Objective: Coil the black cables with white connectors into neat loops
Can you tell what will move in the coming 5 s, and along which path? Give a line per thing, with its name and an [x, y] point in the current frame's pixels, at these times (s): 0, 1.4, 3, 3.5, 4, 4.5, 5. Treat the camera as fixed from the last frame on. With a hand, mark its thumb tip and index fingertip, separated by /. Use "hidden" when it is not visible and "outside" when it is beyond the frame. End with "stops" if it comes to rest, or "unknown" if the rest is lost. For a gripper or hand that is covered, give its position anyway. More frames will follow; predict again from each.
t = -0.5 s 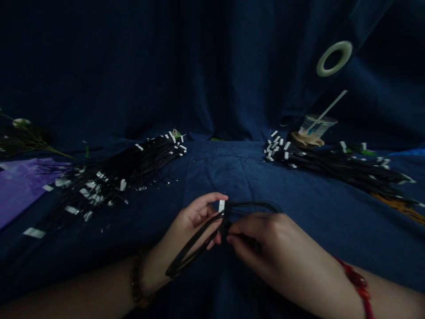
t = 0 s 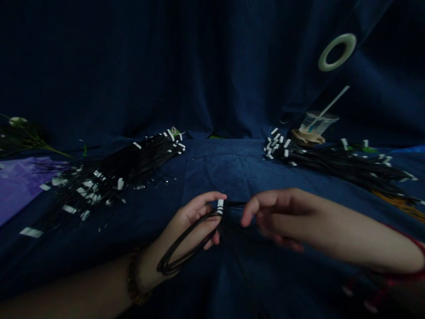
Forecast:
bundle of black cables with white ends: [220, 214] [222, 223] [216, 212] [216, 214] [216, 213] [220, 215] [215, 208]
left hand: [225, 217]/[224, 198] [226, 222]/[223, 203] [221, 213]/[221, 195] [221, 212]/[217, 192] [218, 209]/[218, 194] [220, 216]/[219, 198] [219, 212]/[216, 194]
right hand: [263, 225]/[246, 228] [251, 226]/[249, 235] unknown

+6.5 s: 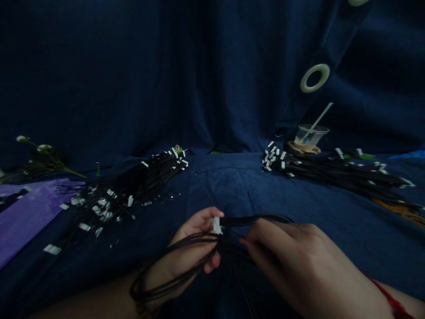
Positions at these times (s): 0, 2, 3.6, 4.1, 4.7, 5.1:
bundle of black cables with white ends: [218, 234] [217, 223] [221, 231] [220, 228] stops

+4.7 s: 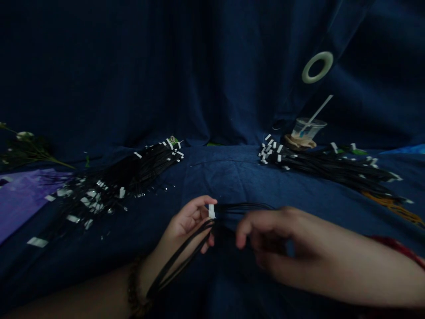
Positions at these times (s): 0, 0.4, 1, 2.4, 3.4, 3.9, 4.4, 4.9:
bundle of black cables with white ends: [213, 220] [212, 219] [217, 229] [212, 214] [212, 216] [208, 211] [211, 222] [213, 228]
left hand: [218, 220]/[214, 202] [217, 220]/[214, 202] [219, 229]/[218, 210] [217, 217]/[213, 199] [218, 218]/[210, 202] [212, 213]/[210, 199] [219, 223]/[213, 205] [220, 226]/[213, 209]
right hand: [267, 254]/[247, 253] [324, 145]/[311, 158] [247, 238]/[244, 245] [293, 255]/[282, 261] [238, 232]/[232, 244] [330, 141]/[298, 160] [249, 234]/[245, 241] [249, 238]/[244, 246]

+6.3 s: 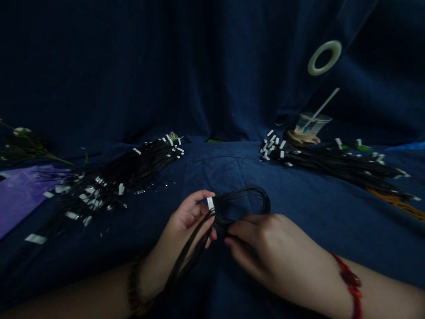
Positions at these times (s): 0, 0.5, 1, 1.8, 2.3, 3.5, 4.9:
bundle of black cables with white ends: [213, 211] [215, 212] [213, 210] [216, 224] [224, 231] [212, 209] [216, 223]
left hand: [219, 213]/[213, 196] [219, 215]/[215, 198] [219, 213]/[215, 197] [219, 229]/[216, 207] [228, 232]/[229, 215] [216, 211]/[212, 195] [220, 224]/[216, 205]
right hand: [234, 244]/[234, 250] [242, 232]/[236, 239] [325, 129]/[302, 135] [265, 236]/[266, 253] [258, 243]/[253, 256] [239, 240]/[236, 251] [258, 235]/[263, 249]

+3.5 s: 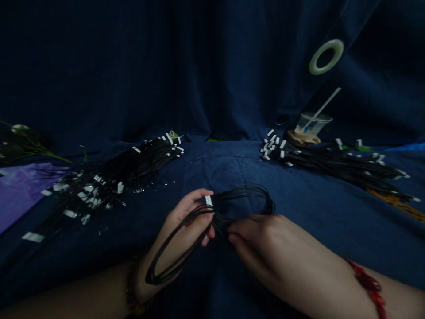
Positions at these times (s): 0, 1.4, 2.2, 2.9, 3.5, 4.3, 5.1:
bundle of black cables with white ends: [211, 208] [215, 222] [218, 226] [210, 207] [215, 211] [211, 208] [218, 225]
left hand: [216, 211]/[212, 194] [219, 223]/[215, 204] [221, 226]/[221, 211] [215, 211]/[210, 194] [219, 217]/[214, 197] [217, 211]/[213, 195] [221, 223]/[219, 207]
right hand: [239, 240]/[235, 251] [257, 234]/[263, 249] [259, 233]/[260, 248] [277, 239]/[275, 251] [230, 240]/[231, 250] [338, 120]/[327, 122] [258, 238]/[252, 249]

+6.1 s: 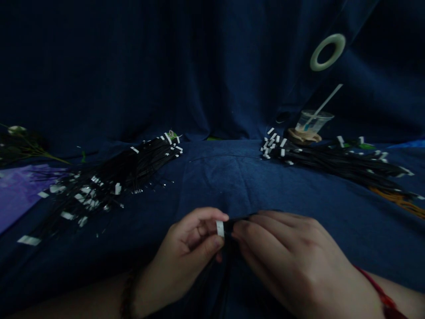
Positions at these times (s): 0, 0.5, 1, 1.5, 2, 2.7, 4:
bundle of black cables with white ends: [222, 232] [220, 218] [212, 208] [211, 210] [211, 211] [219, 231] [224, 235]
left hand: [225, 237]/[227, 220] [223, 223]/[222, 207] [218, 212]/[213, 198] [217, 214]/[212, 196] [217, 216]/[212, 197] [220, 233]/[220, 214] [225, 236]/[228, 219]
right hand: [243, 242]/[241, 255] [246, 223]/[245, 229] unknown

